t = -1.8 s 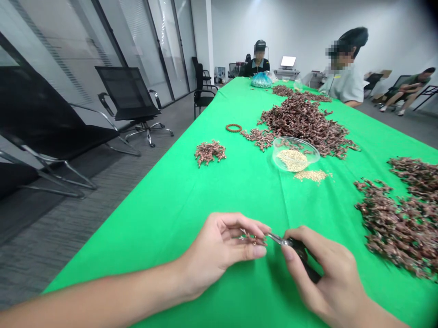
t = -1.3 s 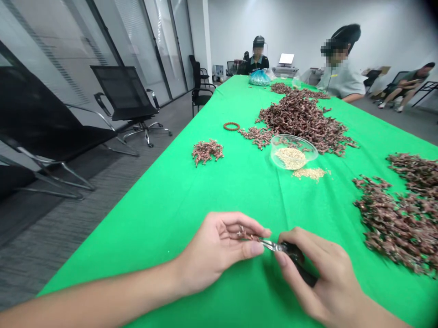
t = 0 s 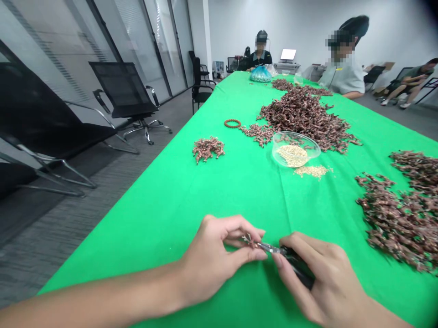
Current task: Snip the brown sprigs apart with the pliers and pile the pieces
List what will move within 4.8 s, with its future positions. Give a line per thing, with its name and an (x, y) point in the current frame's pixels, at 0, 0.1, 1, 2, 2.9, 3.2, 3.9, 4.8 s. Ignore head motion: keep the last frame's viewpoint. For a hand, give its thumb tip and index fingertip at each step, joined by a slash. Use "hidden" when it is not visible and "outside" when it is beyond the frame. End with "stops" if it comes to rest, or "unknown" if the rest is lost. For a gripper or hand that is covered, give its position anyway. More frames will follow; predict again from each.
black-handled pliers: (287, 256) (287, 256) (292, 256) (288, 254) (290, 256) (288, 243) (299, 228) (302, 224)
brown sprig: (250, 241) (249, 242) (257, 248) (251, 239) (252, 239) (254, 234) (209, 150) hidden
left hand: (273, 257)/(262, 247) (268, 254)/(263, 246) (278, 276)/(271, 252) (276, 258)/(267, 239) (275, 260)/(265, 242) (266, 243)/(257, 226) (219, 157)/(214, 151) unknown
right hand: (278, 259)/(280, 260) (277, 259)/(282, 264) (283, 260)/(280, 256) (277, 258)/(278, 264) (272, 258)/(277, 269) (282, 246)/(282, 261) (296, 226)/(289, 240) (297, 223)/(293, 231)

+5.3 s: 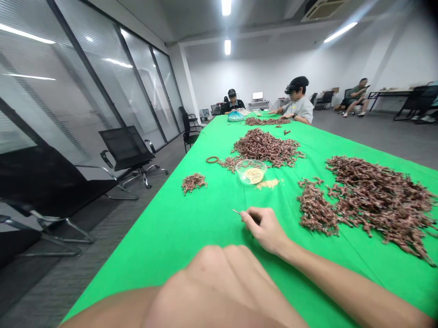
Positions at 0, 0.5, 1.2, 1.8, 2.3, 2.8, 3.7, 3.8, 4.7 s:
black-handled pliers: (245, 216) (246, 213) (298, 176) (283, 185) (277, 191) (274, 194) (270, 196) stops

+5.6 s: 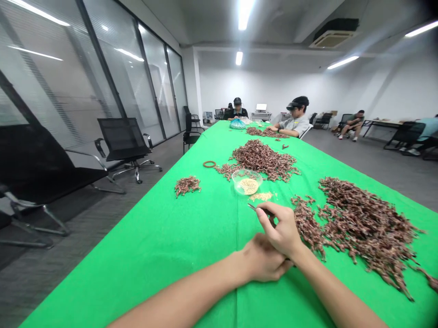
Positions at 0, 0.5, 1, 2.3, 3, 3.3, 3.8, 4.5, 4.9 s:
black-handled pliers: (264, 212) (260, 208) (244, 234) (243, 246) (242, 247) (243, 243) (250, 235) (242, 245) (241, 246)
brown sprig: hidden (231, 216) (226, 222) (227, 235) (226, 236) (226, 232) (225, 229) (222, 231) (220, 230)
left hand: (292, 266)/(291, 253) (235, 224)/(232, 218) (230, 230)/(228, 226) (227, 245)/(228, 243) (227, 248)/(225, 244) (228, 242)/(225, 239) (226, 236)/(225, 231) (222, 234)/(224, 227) (222, 238)/(222, 226)
right hand: (258, 212)/(256, 215) (260, 204)/(255, 216) (237, 235)/(238, 235) (240, 248)/(240, 238) (238, 249)/(241, 242) (241, 246)/(240, 236) (245, 237)/(243, 234) (240, 245)/(237, 242) (239, 246)/(237, 245)

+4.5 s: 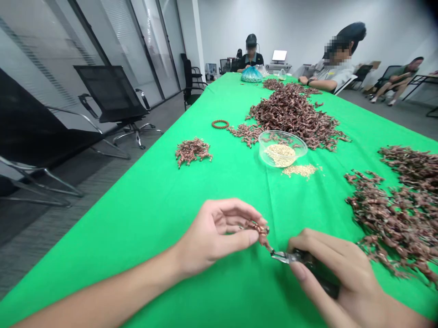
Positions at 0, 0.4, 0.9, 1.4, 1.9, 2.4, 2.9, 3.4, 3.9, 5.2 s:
black-handled pliers: (302, 262) (299, 263) (302, 264) (296, 263) (297, 261) (302, 262) (300, 273) (300, 264) (300, 265) (302, 257)
brown sprig: (261, 234) (257, 232) (262, 249) (264, 252) (262, 250) (268, 258) (264, 273) (265, 261) (267, 261) (196, 152)
left hand: (264, 243)/(262, 225) (265, 251)/(258, 222) (281, 274)/(273, 246) (285, 279)/(275, 252) (286, 276)/(275, 250) (280, 268)/(276, 256) (273, 291)/(276, 271) (276, 274)/(272, 258) (278, 274)/(274, 259) (208, 160)/(198, 152)
right hand: (298, 262)/(291, 255) (295, 262)/(290, 259) (300, 261)/(295, 247) (291, 263)/(290, 250) (290, 261)/(291, 249) (293, 261)/(294, 251) (294, 271)/(292, 259) (292, 266)/(292, 252) (291, 264)/(294, 253) (292, 260)/(291, 254)

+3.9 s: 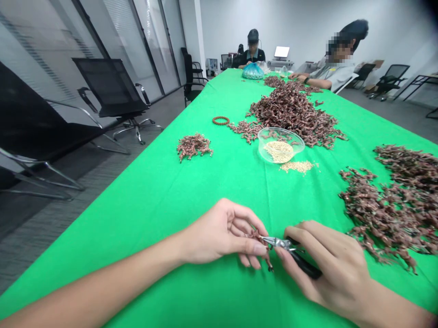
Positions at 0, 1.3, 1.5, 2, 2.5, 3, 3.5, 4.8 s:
black-handled pliers: (292, 249) (294, 241) (291, 243) (293, 254) (298, 271) (304, 292) (304, 245) (297, 235)
brown sprig: (261, 244) (198, 145) (198, 144) hidden hidden hidden hidden hidden
brown sprig: hidden hidden hidden hidden (312, 233) (270, 215) (257, 221) (262, 226)
left hand: (270, 255)/(268, 243) (209, 154)/(199, 146) (208, 142)/(200, 137) (219, 124)/(217, 122) (341, 257)/(325, 225) (281, 226)/(274, 220) (275, 237)/(265, 227) (263, 218)/(263, 216)
right hand: (284, 248)/(286, 239) (284, 245)/(284, 239) (283, 247)/(281, 240) (286, 257)/(282, 248) (294, 297)/(292, 303) (297, 303)/(286, 274) (297, 249)/(293, 241) (286, 237)/(286, 236)

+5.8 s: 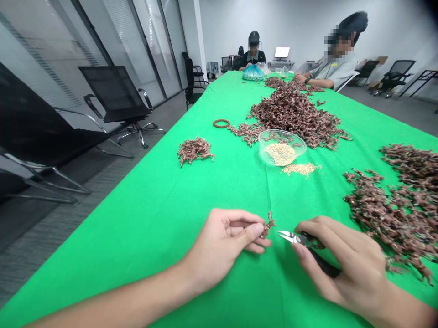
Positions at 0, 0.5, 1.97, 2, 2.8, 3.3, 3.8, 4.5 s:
black-handled pliers: (307, 244) (302, 245) (303, 253) (303, 253) (303, 251) (303, 251) (305, 251) (305, 246)
brown sprig: (267, 227) (271, 230) (269, 243) (269, 243) (269, 239) (269, 240) (269, 240) (266, 253)
left hand: (270, 228)/(269, 228) (273, 231)/(270, 233) (269, 237)/(284, 259) (270, 239)/(285, 261) (282, 247)/(279, 241) (282, 249)/(275, 240) (284, 248)/(277, 242) (283, 259)/(276, 242)
right hand: (297, 245)/(298, 232) (293, 245)/(295, 232) (295, 250)/(301, 239) (295, 250)/(302, 239) (293, 250)/(300, 237) (292, 249)/(300, 238) (296, 250)/(301, 239) (296, 244)/(295, 258)

